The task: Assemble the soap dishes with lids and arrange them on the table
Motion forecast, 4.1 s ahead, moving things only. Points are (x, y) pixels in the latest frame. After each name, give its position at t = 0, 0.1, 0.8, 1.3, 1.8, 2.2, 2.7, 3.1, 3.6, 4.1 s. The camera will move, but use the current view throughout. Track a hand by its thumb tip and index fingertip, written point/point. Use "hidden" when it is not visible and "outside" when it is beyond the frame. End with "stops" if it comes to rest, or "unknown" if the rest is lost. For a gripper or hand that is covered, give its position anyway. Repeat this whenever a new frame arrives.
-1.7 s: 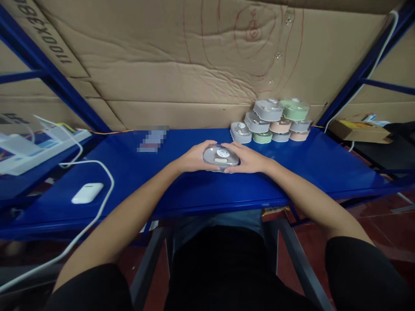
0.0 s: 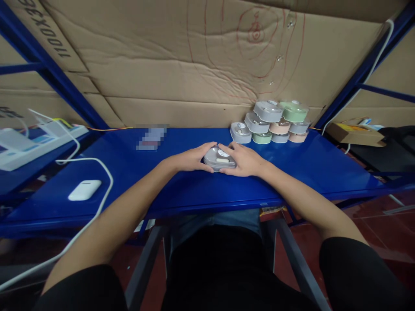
gray soap dish body: (220, 160) (221, 160) (224, 160) (224, 159) (224, 159) (226, 151) (291, 85) (282, 96) stops
clear soap dish lid: (220, 155) (221, 155) (223, 156) (225, 154) (225, 155) (227, 144) (292, 80) (283, 90) stops
left hand: (214, 173)/(219, 143) (217, 173)/(220, 143) (222, 172)/(222, 145) (223, 172)/(224, 147) (222, 172)/(222, 147) (219, 161)/(218, 140) (216, 147)/(213, 138) (218, 152)/(215, 142) (218, 154)/(216, 144) (219, 157)/(216, 145)
right hand: (220, 171)/(217, 145) (220, 173)/(217, 145) (224, 173)/(219, 145) (223, 173)/(220, 146) (224, 174)/(219, 146) (227, 166)/(222, 137) (282, 94)/(301, 78) (273, 100)/(296, 88) (287, 87)/(307, 83) (323, 111)/(305, 116)

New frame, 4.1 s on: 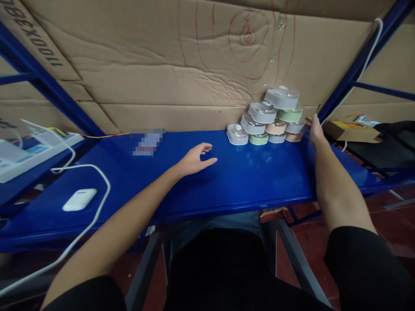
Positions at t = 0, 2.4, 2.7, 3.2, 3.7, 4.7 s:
gray soap dish body: (282, 99) (208, 102) (208, 101) (202, 99) (220, 116) (223, 162)
clear soap dish lid: (283, 92) (208, 92) (207, 91) (202, 91) (221, 108) (224, 154)
green soap dish body: (290, 114) (221, 117) stops
gray soap dish body: (295, 127) (232, 130) stops
gray lidded soap dish: (263, 112) (189, 115) stops
gray lidded soap dish: (253, 125) (186, 131) stops
pink lidded soap dish: (276, 127) (210, 128) stops
gray lidded soap dish: (237, 134) (177, 141) (171, 139) stops
green lidded soap dish: (258, 139) (196, 142) stops
gray lidded soap dish: (276, 138) (217, 142) stops
pink lidded soap dish: (294, 137) (236, 141) stops
left hand: (217, 160)/(214, 148) (172, 126)/(169, 135) (161, 118)/(165, 128) (137, 110)/(155, 124) (183, 128)/(179, 120) (219, 174)/(219, 146)

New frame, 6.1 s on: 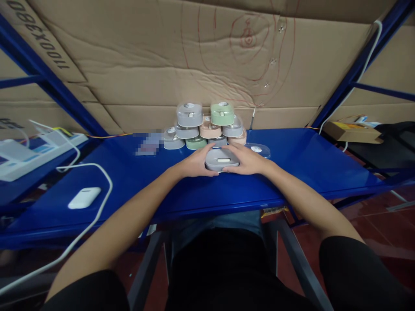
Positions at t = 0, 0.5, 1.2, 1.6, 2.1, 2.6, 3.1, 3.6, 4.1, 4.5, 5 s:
gray soap dish body: (222, 160) (226, 154) (228, 172) (228, 172) (224, 174) (220, 174) (225, 165) (225, 164) (275, 142) (274, 134) (266, 133)
clear soap dish lid: (259, 150) (259, 150) (250, 149) (246, 146) (225, 167) (221, 167) (227, 158) (226, 159) (275, 136) (274, 129) (267, 129)
white soap dish tray: (223, 160) (202, 156) (209, 154) (210, 154) (209, 154) (209, 154) (204, 158) hidden hidden hidden hidden
left hand: (218, 176)/(218, 145) (209, 169)/(208, 143) (207, 166)/(206, 148) (208, 166)/(206, 148) (207, 166)/(207, 150) (207, 166)/(207, 151) (212, 172)/(213, 148) (225, 179)/(223, 146) (221, 172)/(219, 149) (220, 172)/(219, 153) (220, 172)/(220, 155)
right hand: (221, 173)/(218, 150) (226, 166)/(223, 146) (243, 159)/(243, 141) (242, 161)/(237, 140) (225, 183)/(217, 158) (219, 183)/(212, 158) (226, 181)/(216, 146) (225, 179)/(218, 150) (264, 143)/(281, 133) (263, 137)/(279, 129) (259, 140)/(271, 129)

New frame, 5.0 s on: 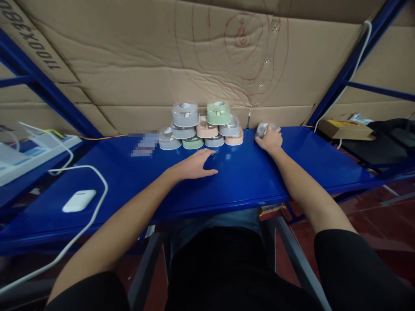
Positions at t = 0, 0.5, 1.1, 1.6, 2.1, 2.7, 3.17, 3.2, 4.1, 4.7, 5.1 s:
gray soap dish body: (263, 132) (249, 134) stops
clear soap dish lid: (263, 128) (249, 128) stops
green soap dish body: (219, 116) (219, 116) (213, 112) (228, 140) (220, 162) (205, 159) (216, 162) (216, 162) (221, 162) (221, 174) (221, 174)
clear soap dish lid: (219, 106) (219, 106) (214, 106) (229, 132) (219, 154) (239, 154) (253, 150) (253, 150) (253, 150) (243, 152) (237, 147)
white soap dish tray: hidden hidden hidden hidden hidden (204, 159) (218, 163) (218, 163) (198, 158) (205, 156) (205, 156)
left hand: (218, 171)/(217, 154) (218, 172)/(217, 155) (218, 172)/(218, 156) (217, 159)/(207, 130) (217, 175)/(215, 141) (200, 173)/(203, 153) (213, 178)/(216, 148) (213, 178)/(216, 148) (202, 172)/(205, 146) (204, 168)/(204, 152) (204, 168)/(205, 151)
right hand: (256, 139)/(267, 128) (245, 142)/(253, 126) (201, 114)/(215, 102) (234, 148)/(228, 128) (222, 172)/(214, 145) (245, 169)/(235, 147) (215, 178)/(212, 152) (215, 178)/(212, 153) (224, 178)/(214, 146) (240, 161)/(238, 146) (233, 161)/(227, 140)

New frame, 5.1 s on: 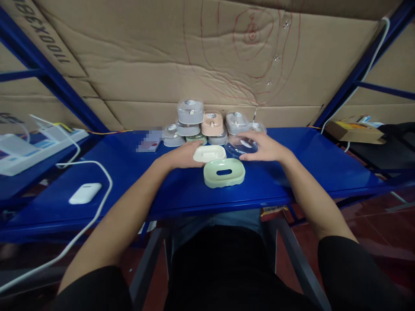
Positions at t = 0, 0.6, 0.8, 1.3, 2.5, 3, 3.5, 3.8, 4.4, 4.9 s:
green soap dish body: (224, 173) (218, 175) (217, 175) (225, 159) (222, 160) (259, 148) (286, 138) (275, 133) stops
clear soap dish lid: (242, 146) (220, 167) (219, 167) (227, 153) (224, 155) (262, 142) (286, 133) (275, 128) stops
white soap dish tray: (209, 154) (208, 153) (208, 153) (224, 172) hidden hidden hidden hidden hidden hidden
left hand: (207, 166)/(209, 149) (208, 166)/(208, 153) (207, 166)/(208, 152) (225, 176)/(224, 143) (221, 173)/(219, 149) (218, 172)/(219, 153) (218, 169)/(218, 156) stops
right hand: (237, 160)/(232, 138) (218, 185)/(210, 159) (219, 188)/(210, 158) (224, 171)/(220, 142) (218, 173)/(220, 149) unknown

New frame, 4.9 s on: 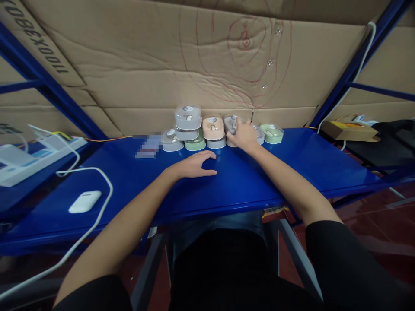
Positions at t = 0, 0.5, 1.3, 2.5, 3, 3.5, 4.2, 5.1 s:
gray soap dish body: (231, 128) (228, 153) (207, 160) (221, 172) (222, 178) (222, 178) (219, 179) (224, 165)
clear soap dish lid: (231, 121) (229, 145) (243, 150) (256, 153) (248, 156) (224, 167) (219, 171) (225, 160)
white soap dish tray: hidden hidden (205, 160) (205, 156) (206, 157) (205, 157) (205, 157) (227, 165)
left hand: (218, 174)/(217, 162) (215, 170)/(215, 143) (202, 173)/(204, 151) (200, 169)/(203, 148) (201, 169)/(204, 149) (203, 169)/(204, 151) (202, 169)/(204, 151) (221, 178)/(219, 145)
right hand: (228, 133)/(237, 121) (238, 161)/(228, 138) (243, 160)/(239, 141) (224, 190)/(213, 155) (250, 169)/(244, 147) (226, 178)/(217, 153) (222, 190)/(211, 162) (229, 178)/(220, 150)

